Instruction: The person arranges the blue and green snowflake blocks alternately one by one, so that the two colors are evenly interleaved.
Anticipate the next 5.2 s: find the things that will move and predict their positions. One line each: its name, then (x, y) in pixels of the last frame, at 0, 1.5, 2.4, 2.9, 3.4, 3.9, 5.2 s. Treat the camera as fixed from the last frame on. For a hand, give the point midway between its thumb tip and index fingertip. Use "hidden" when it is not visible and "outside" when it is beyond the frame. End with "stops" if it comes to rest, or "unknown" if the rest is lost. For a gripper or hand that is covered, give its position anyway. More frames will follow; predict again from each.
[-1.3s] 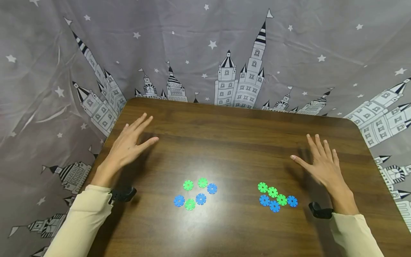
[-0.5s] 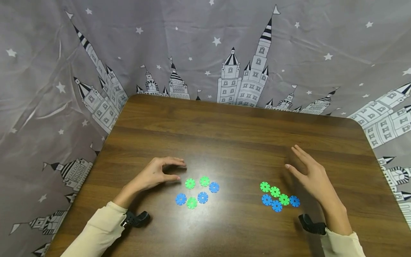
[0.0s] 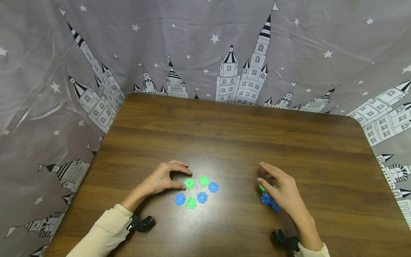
green snowflake block: (189, 183) (191, 183) (182, 154) (176, 141) (174, 143) stops
left hand: (181, 182) (183, 182) (174, 153) (168, 140) stops
right hand: (252, 172) (230, 186) (230, 186) (229, 187) (217, 187) (207, 186) (204, 191)

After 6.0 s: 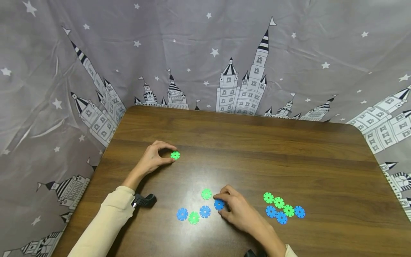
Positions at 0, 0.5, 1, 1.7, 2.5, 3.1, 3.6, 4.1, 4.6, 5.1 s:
blue snowflake block: (219, 204) (221, 202) (222, 193) (218, 180) (202, 170) (192, 165) (188, 161) (187, 158) stops
right hand: (209, 203) (211, 202) (213, 193) (208, 181) (192, 171) (183, 164) (178, 161) (177, 159) stops

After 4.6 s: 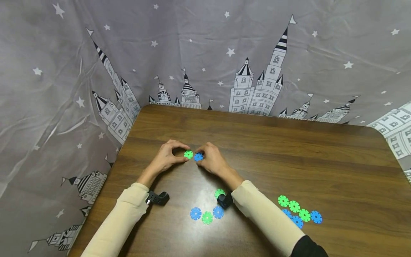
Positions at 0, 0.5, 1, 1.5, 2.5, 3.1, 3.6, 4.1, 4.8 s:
left hand: (181, 154) (181, 154) (181, 154) (181, 154) (181, 154) (183, 154) (192, 156) stops
right hand: (189, 157) (189, 156) (189, 156) (189, 156) (189, 156) (204, 167) (209, 183) (209, 192) (209, 194)

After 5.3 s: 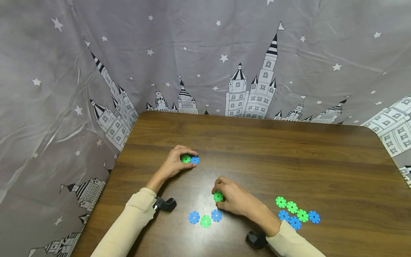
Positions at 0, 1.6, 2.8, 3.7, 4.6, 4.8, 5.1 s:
green snowflake block: (219, 196) (220, 194) (222, 177) (214, 170) (208, 166) stops
right hand: (207, 198) (211, 194) (213, 178) (205, 170) (199, 166) stops

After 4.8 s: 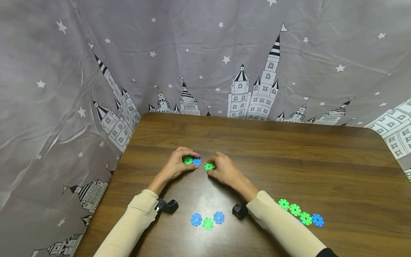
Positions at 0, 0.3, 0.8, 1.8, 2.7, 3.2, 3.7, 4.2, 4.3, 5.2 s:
left hand: (191, 162) (191, 162) (191, 161) (191, 162) (191, 162) (195, 164) (200, 164) stops
right hand: (201, 167) (199, 165) (198, 163) (198, 163) (212, 181) (215, 194) (212, 207) (210, 214) stops

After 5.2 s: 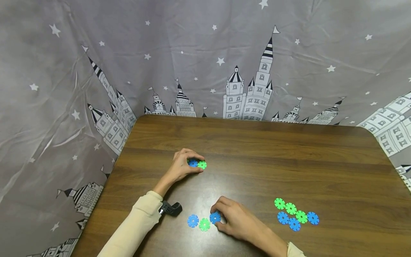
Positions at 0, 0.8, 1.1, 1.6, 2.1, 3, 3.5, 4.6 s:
blue snowflake block: (215, 218) (218, 211) (219, 212) (220, 212) (218, 205) (213, 190) (211, 180) (211, 168)
right hand: (207, 217) (209, 210) (211, 212) (211, 211) (209, 204) (204, 190) (202, 179) (203, 167)

